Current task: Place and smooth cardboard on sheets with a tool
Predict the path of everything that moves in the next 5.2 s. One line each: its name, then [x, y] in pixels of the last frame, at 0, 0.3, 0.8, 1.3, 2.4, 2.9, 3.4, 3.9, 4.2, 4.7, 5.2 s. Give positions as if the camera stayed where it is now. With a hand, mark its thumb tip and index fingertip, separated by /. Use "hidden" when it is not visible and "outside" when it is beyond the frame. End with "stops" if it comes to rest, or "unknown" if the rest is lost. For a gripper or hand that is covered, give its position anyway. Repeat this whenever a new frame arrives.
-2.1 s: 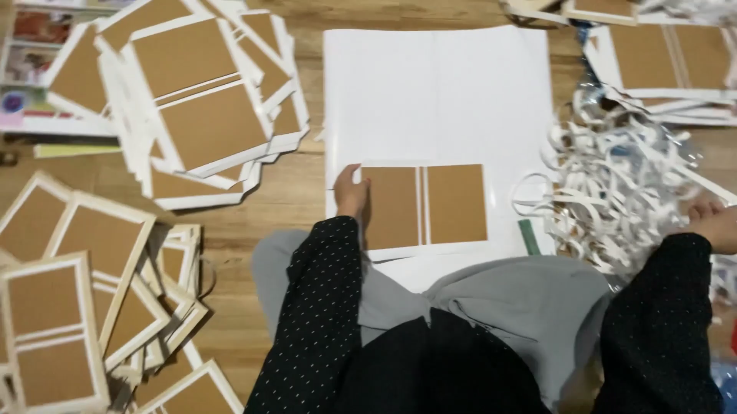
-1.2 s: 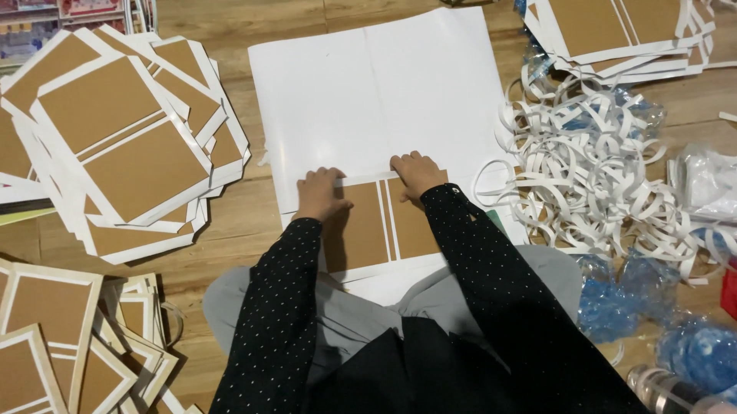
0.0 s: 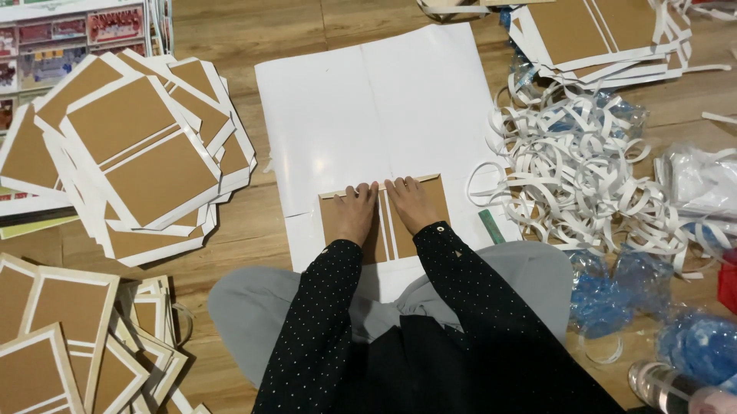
brown cardboard cover with paper edges: [386, 221] [379, 220] [374, 218] [374, 215] [376, 211] [370, 213] [367, 224] [326, 119] [362, 173] [371, 207] [370, 213]
left hand: [363, 211]/[373, 188] [345, 207]/[340, 189] [338, 209]/[311, 191] [361, 204]/[364, 179] [360, 207]/[363, 178] [312, 204]/[305, 191] [365, 189]/[356, 179] [285, 137]/[276, 129] [350, 206]/[343, 202] [307, 194]/[297, 179] [313, 190]/[307, 176]
right hand: [396, 197]/[388, 185] [408, 197]/[408, 178] [413, 192]/[422, 170] [388, 198]/[378, 174] [400, 196]/[390, 175] [442, 188]/[431, 168] [419, 244]/[424, 208] [423, 219]/[436, 199] [423, 202]/[429, 191] [435, 213]/[441, 201] [316, 186]/[317, 184]

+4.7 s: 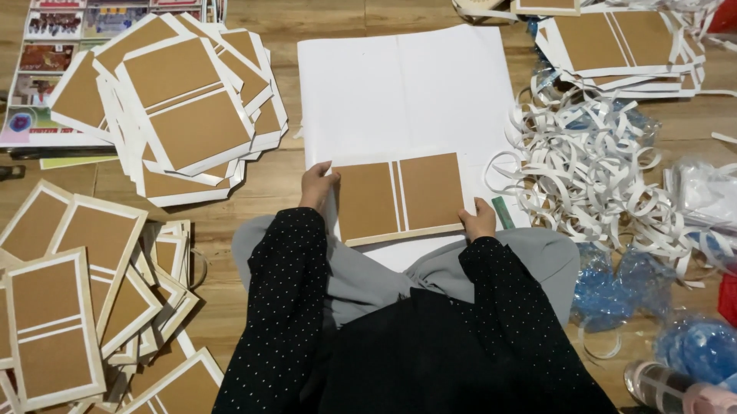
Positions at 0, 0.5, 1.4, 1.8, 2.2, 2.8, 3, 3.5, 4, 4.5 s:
brown cardboard cover with paper edges: [397, 197] [399, 198] [391, 191] [399, 200] [408, 208] [412, 204] [411, 203] [409, 195] stops
white tape backing strip: hidden [393, 156] [423, 138] [617, 201] hidden hidden hidden hidden hidden hidden
left hand: [339, 176]/[331, 162] [347, 172]/[343, 160] [338, 170]/[337, 156] [337, 175]/[341, 165] [348, 186]/[352, 171] [391, 184]/[402, 166] [391, 181]/[401, 167] [393, 180]/[402, 164] [394, 181]/[405, 159] [384, 185]/[371, 163]
right hand: [457, 210]/[464, 200] [353, 166]/[354, 164] [460, 131]/[461, 123] [653, 179]/[647, 170] [433, 198]/[428, 159] [435, 196]/[428, 161] [435, 194]/[427, 162] [431, 175]/[420, 160] [429, 176]/[420, 158] [437, 179]/[431, 156]

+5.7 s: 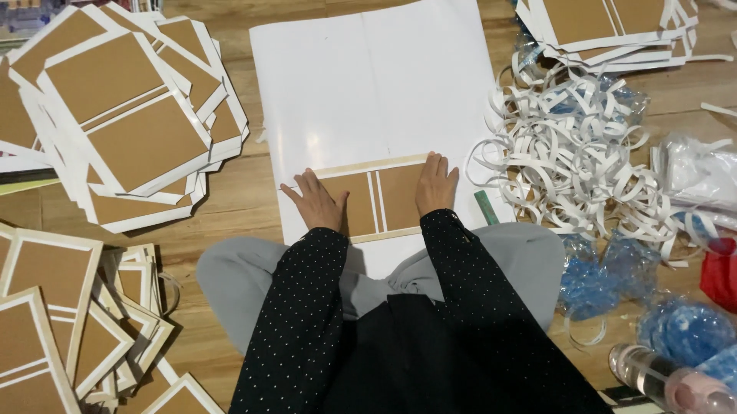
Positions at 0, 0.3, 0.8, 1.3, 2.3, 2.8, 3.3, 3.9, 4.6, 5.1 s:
brown cardboard cover with paper edges: [375, 200] [376, 199] [377, 189] [376, 192] [371, 169] [361, 214] [366, 220] [370, 220] [380, 219] [382, 220]
white tape backing strip: hidden hidden hidden hidden hidden hidden hidden [359, 150] [368, 151] [387, 137]
left hand: [344, 191]/[309, 174] [361, 192]/[361, 165] [356, 181]/[358, 157] [310, 186]/[302, 170] [327, 166]/[331, 163] [292, 174]/[286, 158] [326, 174]/[314, 162] [333, 181]/[325, 165] [334, 184]/[325, 168] [337, 188]/[334, 173]
right hand: [429, 177]/[433, 156] [415, 179]/[420, 161] [402, 173]/[402, 157] [447, 165]/[442, 148] [411, 234]/[420, 224] [407, 262]/[409, 244] [328, 176]/[327, 173] [325, 168]/[330, 172] [426, 134]/[421, 129] [416, 122]/[414, 116]

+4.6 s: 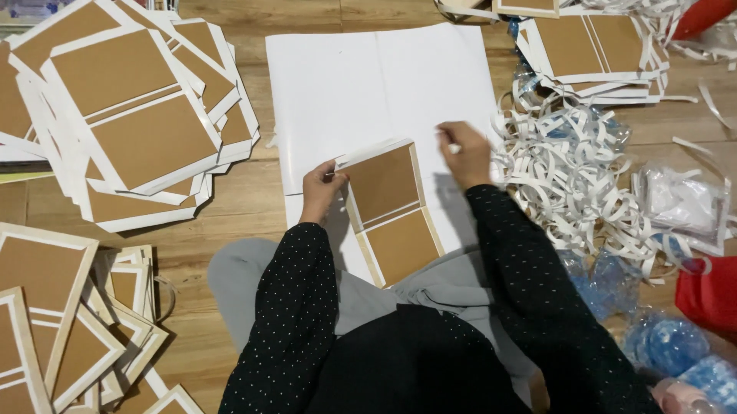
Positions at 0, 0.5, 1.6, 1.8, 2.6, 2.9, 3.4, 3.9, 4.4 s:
brown cardboard cover with paper edges: [390, 215] [392, 216] [399, 224] [398, 219] [389, 206] [393, 208] [392, 228] [359, 157] [391, 209]
white tape backing strip: [386, 147] [404, 136] hidden hidden hidden hidden hidden hidden hidden
left hand: [348, 179]/[338, 164] [351, 184]/[348, 168] [359, 181]/[363, 161] [357, 179]/[368, 161] [359, 174]/[358, 153] [352, 185]/[348, 160] [355, 179]/[349, 173] [281, 168]/[280, 164] [385, 269]/[356, 273]
right hand: [442, 133]/[439, 128] [432, 123]/[432, 116] [400, 176]/[393, 157] [399, 168]/[393, 157] [403, 161]/[399, 143] [418, 165]/[415, 144] [422, 248]/[432, 226] [432, 246]/[438, 223] [416, 241]/[420, 230]

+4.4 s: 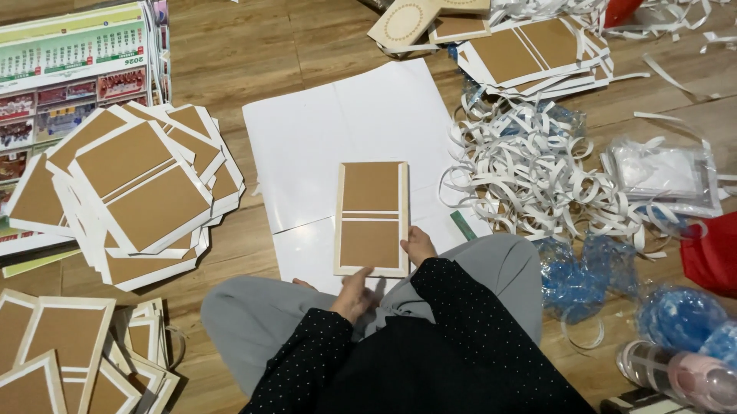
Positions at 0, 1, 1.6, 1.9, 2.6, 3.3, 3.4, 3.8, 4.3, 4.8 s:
brown cardboard cover with paper edges: [371, 216] [351, 241] [352, 239] [359, 242] [364, 247] [366, 262] [364, 262] [361, 263] [362, 262] [361, 248]
white tape backing strip: hidden hidden [339, 176] [350, 177] [380, 158] hidden hidden hidden hidden hidden
left hand: [371, 268]/[350, 278] [311, 209]/[308, 205] [317, 203]/[309, 190] [323, 207]/[313, 189] [326, 215]/[318, 196] [321, 219]/[322, 204] [321, 220]/[324, 203] [335, 220]/[340, 198] [332, 217]/[344, 203] [345, 209]/[350, 192]
right hand: [399, 241]/[402, 232] [393, 254]/[394, 230] [312, 195]/[312, 193] [316, 190]/[317, 192] [399, 143]/[400, 138] [414, 186]/[407, 175] [383, 203]/[376, 180] [369, 217]/[362, 195] [371, 210]/[363, 200] [367, 208]/[361, 193]

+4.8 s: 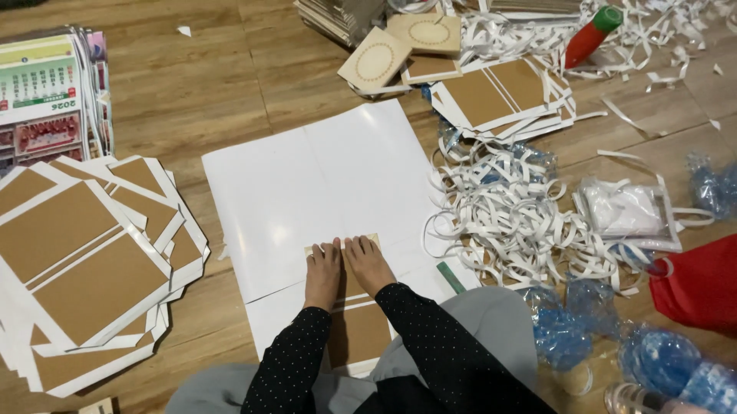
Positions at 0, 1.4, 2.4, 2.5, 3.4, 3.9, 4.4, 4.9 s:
brown cardboard cover with paper edges: [351, 302] [343, 237] [316, 250] [316, 250] [318, 251] [349, 251] [312, 274] [309, 273]
small green smoothing tool: [450, 277] [450, 277] [404, 272] [379, 284] [384, 196] [391, 206] [391, 206] [386, 214]
left hand: [331, 260]/[335, 241] [281, 280]/[258, 267] [361, 313]/[354, 281] [363, 313]/[355, 281] [366, 316]/[357, 284] [357, 317]/[333, 297] [332, 302]/[306, 282] [327, 312]/[327, 275]
right hand: [354, 257]/[347, 242] [419, 222]/[417, 216] [404, 272]/[403, 262] [383, 281]/[381, 272] [359, 208]/[364, 202] [389, 275]/[397, 272] [355, 283]/[355, 281] [400, 226]/[387, 206]

